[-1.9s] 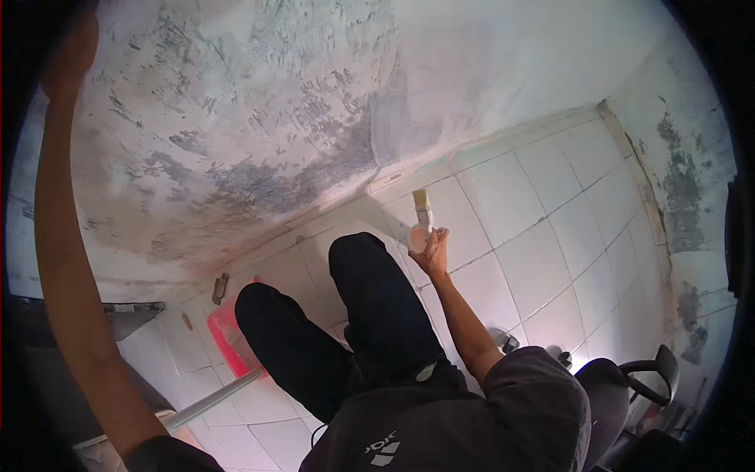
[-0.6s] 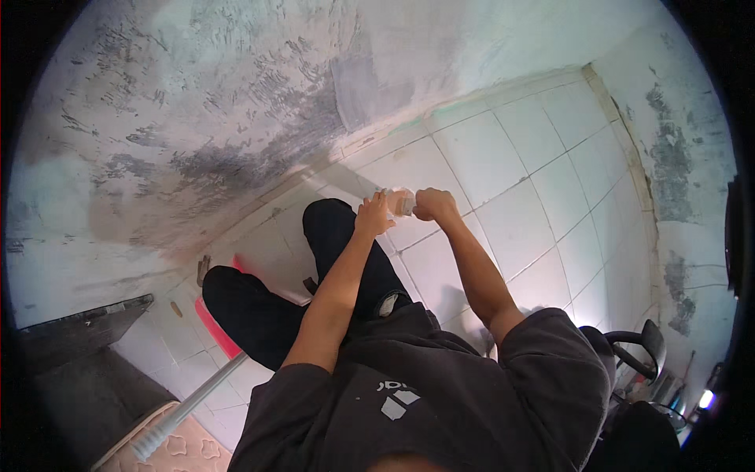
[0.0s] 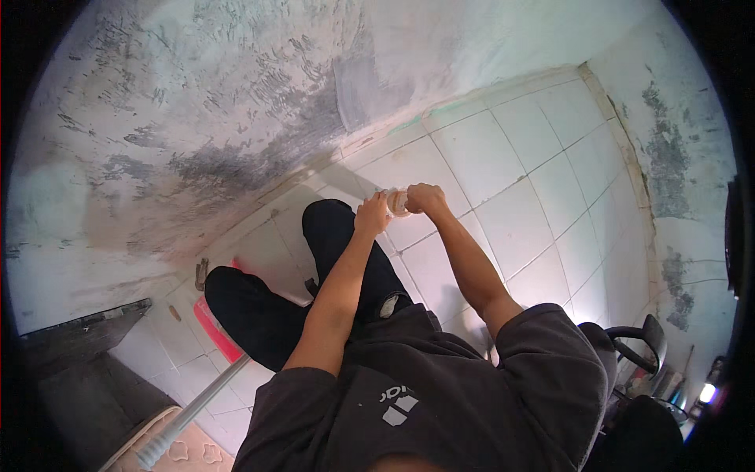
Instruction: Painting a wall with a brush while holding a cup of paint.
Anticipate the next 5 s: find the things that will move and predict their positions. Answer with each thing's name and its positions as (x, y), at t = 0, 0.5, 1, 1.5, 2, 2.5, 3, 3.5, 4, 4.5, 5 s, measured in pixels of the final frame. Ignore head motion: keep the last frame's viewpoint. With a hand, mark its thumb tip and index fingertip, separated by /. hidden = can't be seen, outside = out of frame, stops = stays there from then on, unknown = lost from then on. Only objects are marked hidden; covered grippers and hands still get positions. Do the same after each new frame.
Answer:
paintbrush with white handle: (401, 203) (402, 202) (405, 205) (410, 207) (410, 205) (406, 202) (405, 204) (410, 204) (408, 205) (404, 207) (416, 206)
right hand: (414, 205)/(415, 200) (413, 205)/(416, 201) (416, 206)/(425, 208) (422, 212)/(430, 216) (428, 213)/(430, 210) (422, 213)/(424, 208) (422, 216)/(424, 209) (427, 211)/(433, 216) (426, 211)/(429, 221) (418, 210)/(419, 221) (433, 218)/(432, 229)

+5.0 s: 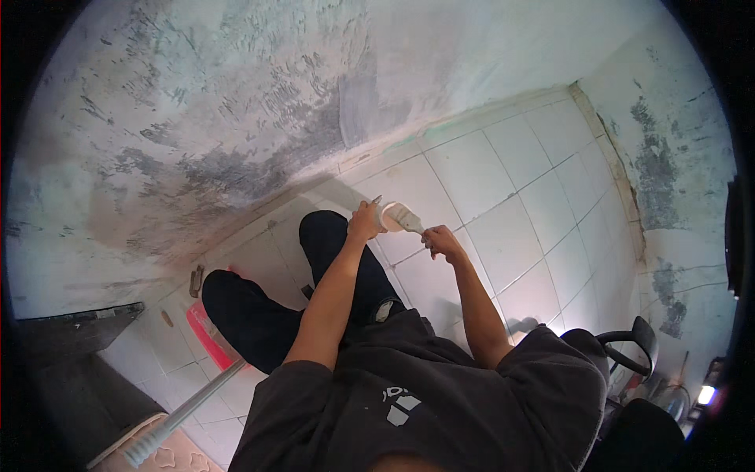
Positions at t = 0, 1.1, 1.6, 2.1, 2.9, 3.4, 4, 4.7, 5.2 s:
paintbrush with white handle: (408, 221) (344, 92) (342, 140) (354, 171) (354, 93) (349, 160) (352, 167) (335, 89) (320, 122)
white paint cup: (390, 217) (380, 231) stops
right hand: (424, 233)/(423, 242) (362, 119)/(357, 132) (355, 160)/(353, 171) (361, 180)/(360, 190) (366, 128)/(360, 144) (355, 172)/(354, 182) (357, 178)/(358, 189) (350, 114)/(345, 130) (338, 152)/(334, 164)

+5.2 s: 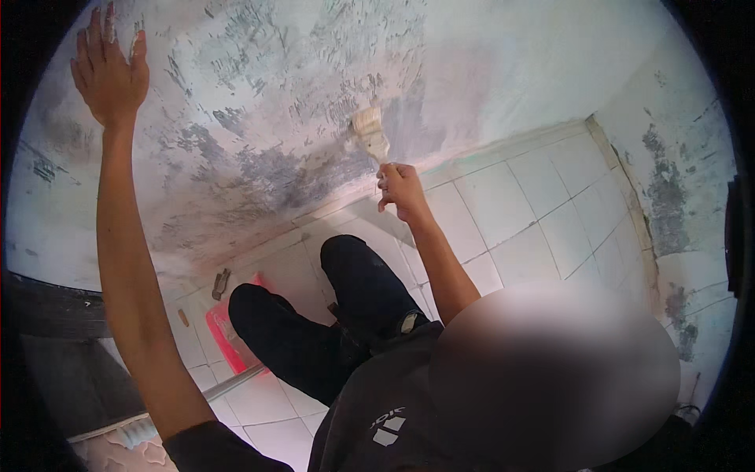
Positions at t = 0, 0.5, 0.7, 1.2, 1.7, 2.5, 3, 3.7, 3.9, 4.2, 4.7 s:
paintbrush with white handle: (374, 138) (378, 193) (390, 189) (402, 104) (402, 157) (423, 140) (420, 129) (382, 189) (379, 181) (373, 152) (381, 134)
right hand: (388, 166)/(383, 177) (382, 203)/(381, 213) (390, 199)/(389, 208) (421, 133)/(415, 149) (414, 173)/(411, 184) (433, 155)/(429, 165) (435, 152)/(430, 163) (388, 198)/(386, 207) (380, 189)/(379, 198) (382, 166)/(378, 176) (396, 170)/(389, 179)

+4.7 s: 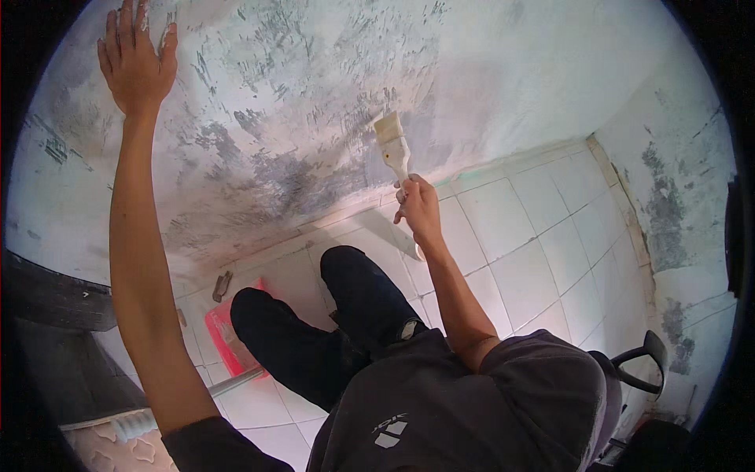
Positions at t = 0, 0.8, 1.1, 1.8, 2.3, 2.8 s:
paintbrush with white handle: (393, 146) (373, 188) (382, 205) (364, 173) (370, 156) (371, 202)
left hand: (177, 17)/outside (171, 21)/outside (166, 24)/outside (159, 27)/outside (164, 24)/outside (160, 29)/outside
right hand: (406, 182)/(399, 190) (378, 218)/(386, 203) (387, 231)/(391, 220) (371, 202)/(377, 197) (377, 198)/(386, 182) (379, 228)/(384, 220)

